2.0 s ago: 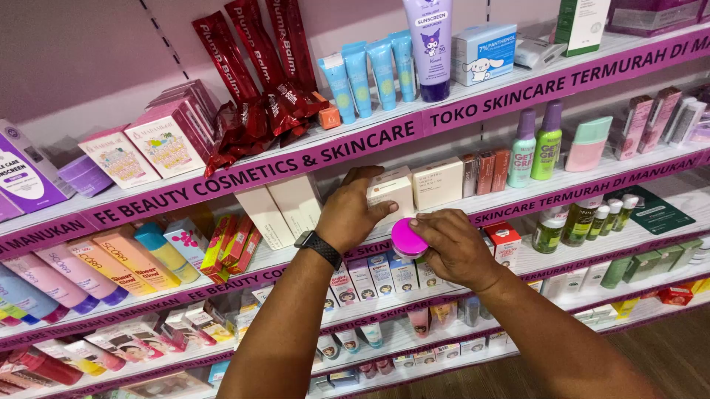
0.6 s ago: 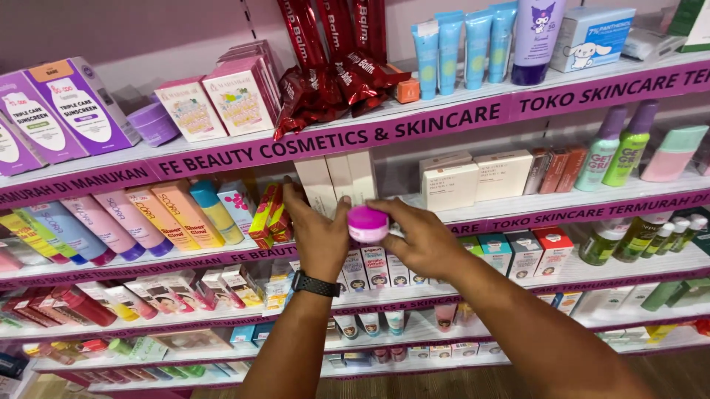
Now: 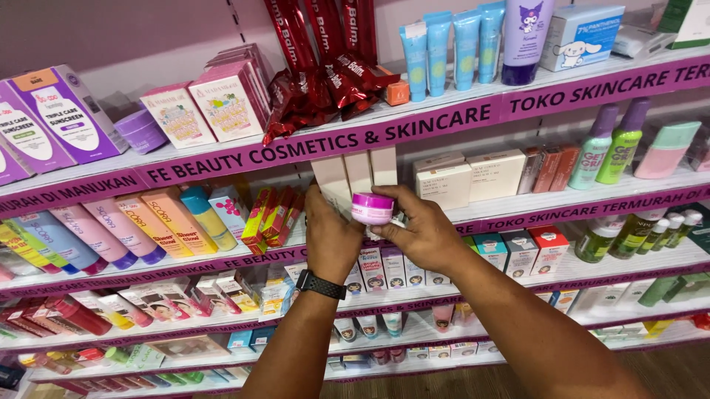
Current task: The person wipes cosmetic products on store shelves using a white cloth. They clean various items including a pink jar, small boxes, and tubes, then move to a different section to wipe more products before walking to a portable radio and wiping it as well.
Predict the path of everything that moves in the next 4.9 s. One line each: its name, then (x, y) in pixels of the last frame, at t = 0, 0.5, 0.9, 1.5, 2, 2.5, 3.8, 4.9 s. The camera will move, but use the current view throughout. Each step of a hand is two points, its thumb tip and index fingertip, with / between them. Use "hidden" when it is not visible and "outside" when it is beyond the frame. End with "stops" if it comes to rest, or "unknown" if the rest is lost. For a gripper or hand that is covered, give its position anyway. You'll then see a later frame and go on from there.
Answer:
small jar with magenta lid: (372, 208) (376, 212) (372, 228) (344, 243) (344, 245) (344, 244) (332, 223) (331, 224)
tall cream box: (358, 174) (373, 174) (373, 180) stops
tall cream box: (384, 168) (398, 169) (399, 178) stops
slim yellow box with pink lettering: (256, 218) (256, 218) (256, 218) (256, 218) (263, 211) (260, 212) (278, 200) (300, 208)
bunch of slim yellow and red boxes: (280, 217) (280, 217) (280, 217) (280, 217) (282, 212) (291, 219) (294, 221) (295, 229)
left hand: (364, 209)/(329, 187) (371, 212)/(333, 182) (341, 224)/(320, 186) (290, 241)/(262, 225) (294, 238)/(282, 222) (300, 242)/(306, 229) (280, 224)/(277, 227) (278, 227)/(279, 222)
right hand: (379, 229)/(375, 193) (383, 230)/(379, 195) (377, 245)/(377, 213) (359, 256)/(349, 233) (358, 255)/(347, 232) (359, 255)/(349, 232) (343, 244)/(335, 213) (345, 244)/(335, 214)

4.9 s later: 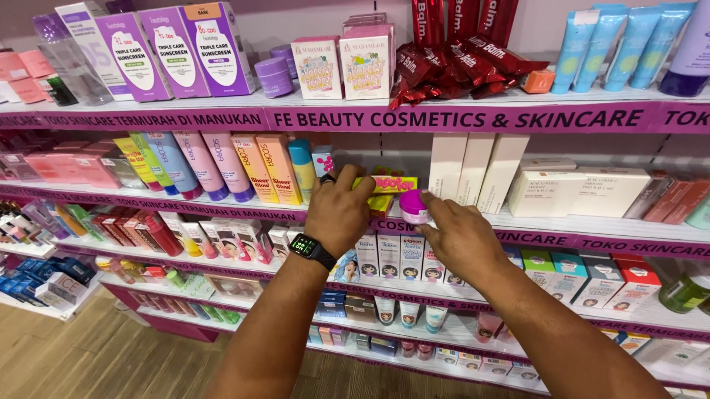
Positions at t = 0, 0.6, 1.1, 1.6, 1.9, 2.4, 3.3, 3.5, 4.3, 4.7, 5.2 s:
slim yellow box with pink lettering: (389, 184) (392, 177) (399, 174) (382, 179) (380, 179) (402, 177) (402, 179) (399, 178) (379, 177) (379, 177) (356, 178)
bunch of slim yellow and red boxes: (379, 203) (381, 198) (388, 198) (384, 198) (383, 197) hidden hidden (373, 202) (373, 202) (359, 202) (353, 200)
left hand: (363, 197)/(366, 192) (364, 186)/(369, 182) (377, 179)/(385, 170) (371, 206)/(376, 191) (391, 211)/(382, 191) (385, 200)/(385, 183) (377, 186)/(391, 170) (371, 184)/(388, 167) (345, 228)/(341, 220) (347, 223)/(349, 202) (345, 224)/(348, 205)
right hand: (423, 229)/(421, 198) (418, 220)/(417, 196) (418, 215)/(418, 197) (418, 215)/(418, 200) (421, 216)/(418, 201) (422, 217)/(416, 197) (422, 212)/(421, 191) (424, 215)/(427, 196) (397, 226)/(398, 212) (385, 226)/(381, 210) (375, 177)/(384, 180)

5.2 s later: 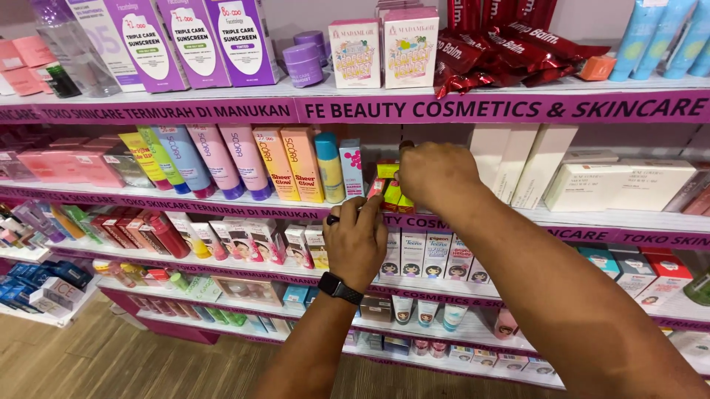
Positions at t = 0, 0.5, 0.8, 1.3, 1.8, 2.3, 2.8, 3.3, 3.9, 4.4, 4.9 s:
slim yellow box with pink lettering: (388, 170) (386, 161) (385, 164) (390, 171) (432, 159) (433, 155) (435, 151) (438, 158) (440, 163) (439, 170) (436, 167)
bunch of slim yellow and red boxes: (390, 193) (391, 191) (392, 189) (396, 191) hidden hidden hidden hidden (409, 193) stops
left hand: (377, 218)/(381, 198) (374, 213)/(378, 198) (374, 213)/(378, 201) (401, 214)/(396, 199) (418, 176)/(424, 155) (418, 166)/(420, 164) (417, 179)/(416, 162) (420, 166)/(426, 154) (422, 172)/(433, 151) (429, 188)/(432, 162) (429, 185)/(423, 160)
right hand: (410, 169)/(417, 172) (407, 160)/(418, 169) (408, 165)/(417, 175) (418, 167)/(424, 164) (444, 204)/(448, 184) (442, 207)/(445, 182) (447, 201)/(447, 183) (446, 202)/(458, 191) stops

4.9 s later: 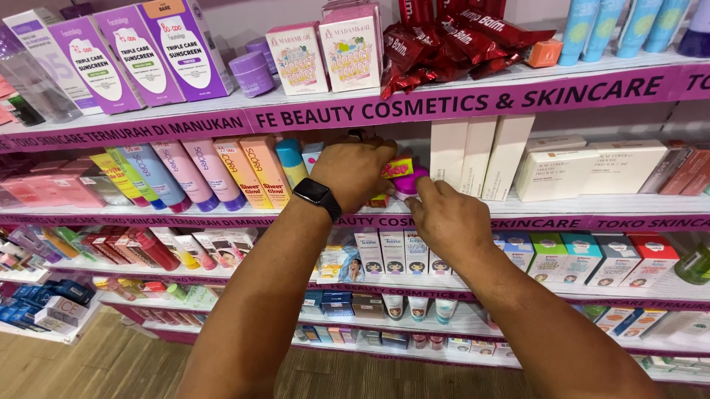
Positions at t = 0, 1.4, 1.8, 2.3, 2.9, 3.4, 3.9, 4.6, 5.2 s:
crumpled white cloth: hidden hidden hidden hidden hidden hidden hidden (491, 201) (544, 203)
slim yellow box with pink lettering: (396, 168) (369, 174) (369, 174) (367, 172) (362, 170) (364, 173) (376, 171) stops
bunch of slim yellow and red boxes: (378, 199) (378, 199) (378, 199) (363, 193) (356, 191) (361, 191) (364, 190) stops
left hand: (390, 188)/(384, 162) (343, 216)/(336, 209) (341, 209)/(336, 203) (345, 211)/(358, 190) (346, 209)/(359, 191) (345, 211)/(359, 191) (342, 209)/(351, 191) (433, 238)/(441, 214) (451, 230)/(441, 207)
right hand: (412, 199)/(423, 191) (410, 203)/(417, 176) (409, 202)/(415, 175) (401, 192)/(407, 159) (386, 173)/(394, 166) (392, 170)/(397, 164) (417, 187)/(428, 182) (494, 218)/(484, 208) (561, 220)/(548, 212)

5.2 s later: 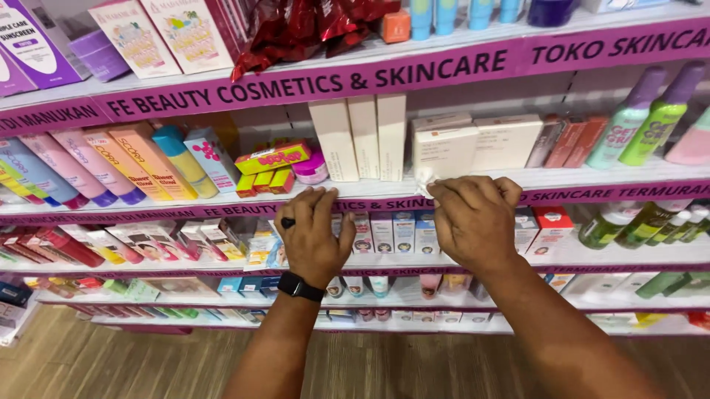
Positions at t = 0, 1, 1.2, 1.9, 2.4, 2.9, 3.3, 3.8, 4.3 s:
crumpled white cloth: (426, 184) (542, 169) (501, 206) (400, 319) (361, 319) (276, 332) (183, 338) (147, 307) (173, 271)
left hand: (348, 214)/(335, 192) (348, 213)/(333, 193) (348, 214)/(335, 192) (388, 320)/(384, 312) (348, 337)/(336, 312) (254, 347)/(261, 339) (141, 357)/(155, 350) (107, 325)/(120, 319) (65, 269)/(77, 267)
right hand: (441, 201)/(430, 193) (559, 190)/(545, 177) (524, 215)/(512, 205) (416, 307)/(412, 287) (369, 314)/(365, 311) (279, 334)/(284, 321) (194, 342)/(196, 332) (147, 316)/(159, 327) (167, 273)/(174, 272)

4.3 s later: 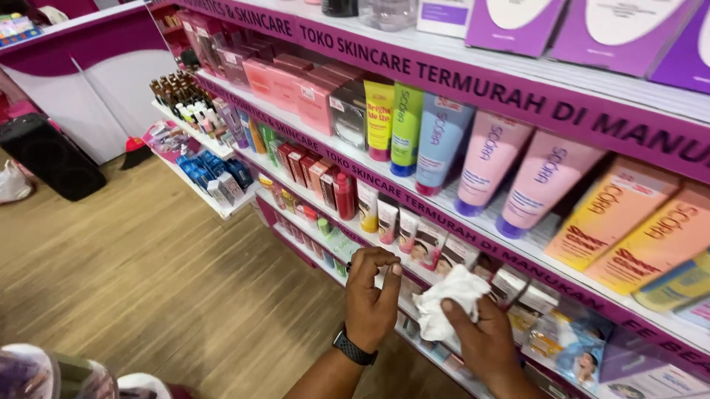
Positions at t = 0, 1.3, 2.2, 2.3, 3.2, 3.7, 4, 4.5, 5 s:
crumpled white cloth: (449, 303) (345, 156) stops
pink square Glad2Glow box: hidden (296, 84) (313, 86) (314, 84) (309, 100) (309, 102) (310, 102) (302, 105) (298, 129)
left hand: (394, 266)/(397, 264) (317, 109)/(320, 86) (330, 114)/(323, 102) (330, 115)/(321, 104) (299, 98)/(302, 86) (298, 102)/(297, 78) (298, 111)/(296, 81) (295, 122)/(287, 99) (284, 144)/(283, 131)
right hand: (446, 304)/(444, 301) (341, 166)/(353, 158) (337, 165)/(354, 159) stops

